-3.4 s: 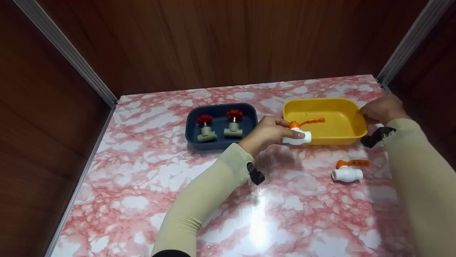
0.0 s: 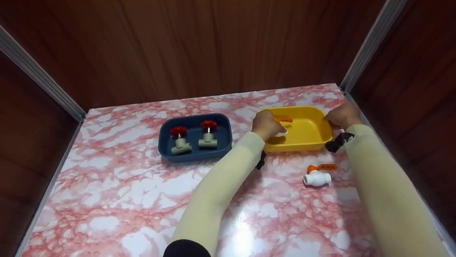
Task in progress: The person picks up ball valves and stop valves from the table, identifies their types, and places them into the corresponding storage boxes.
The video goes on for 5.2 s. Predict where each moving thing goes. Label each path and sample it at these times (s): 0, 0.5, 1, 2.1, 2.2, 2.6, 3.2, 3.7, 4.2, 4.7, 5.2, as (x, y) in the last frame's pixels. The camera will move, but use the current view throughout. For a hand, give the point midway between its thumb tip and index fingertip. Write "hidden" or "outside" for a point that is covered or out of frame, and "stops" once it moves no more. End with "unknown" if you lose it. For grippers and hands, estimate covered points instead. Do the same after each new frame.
left hand: (284, 124) (284, 128) (280, 117) (258, 124) stops

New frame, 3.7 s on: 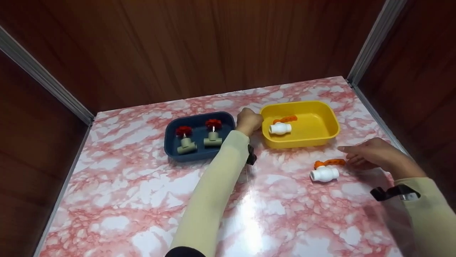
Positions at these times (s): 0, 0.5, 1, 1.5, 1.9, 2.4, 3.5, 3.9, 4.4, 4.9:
white ball valve with orange handle: (324, 173) (324, 173) (323, 173) (322, 174) (324, 168) (326, 163) (327, 146) (324, 142) (322, 134) (319, 127)
right hand: (347, 153) (337, 163) (329, 166) (328, 163) (332, 157) (335, 152) (337, 136) (335, 132) (332, 123) (330, 118)

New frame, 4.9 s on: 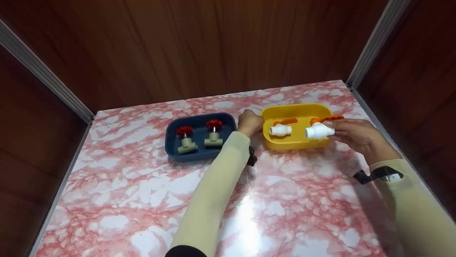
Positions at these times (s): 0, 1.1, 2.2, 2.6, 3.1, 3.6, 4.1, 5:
white ball valve with orange handle: (320, 130) (312, 121) (304, 119) (303, 119) (303, 121) (303, 123) (302, 125) (303, 129)
right hand: (330, 120) (321, 111) (314, 109) (314, 109) (315, 111) (314, 114) (315, 114) (316, 121)

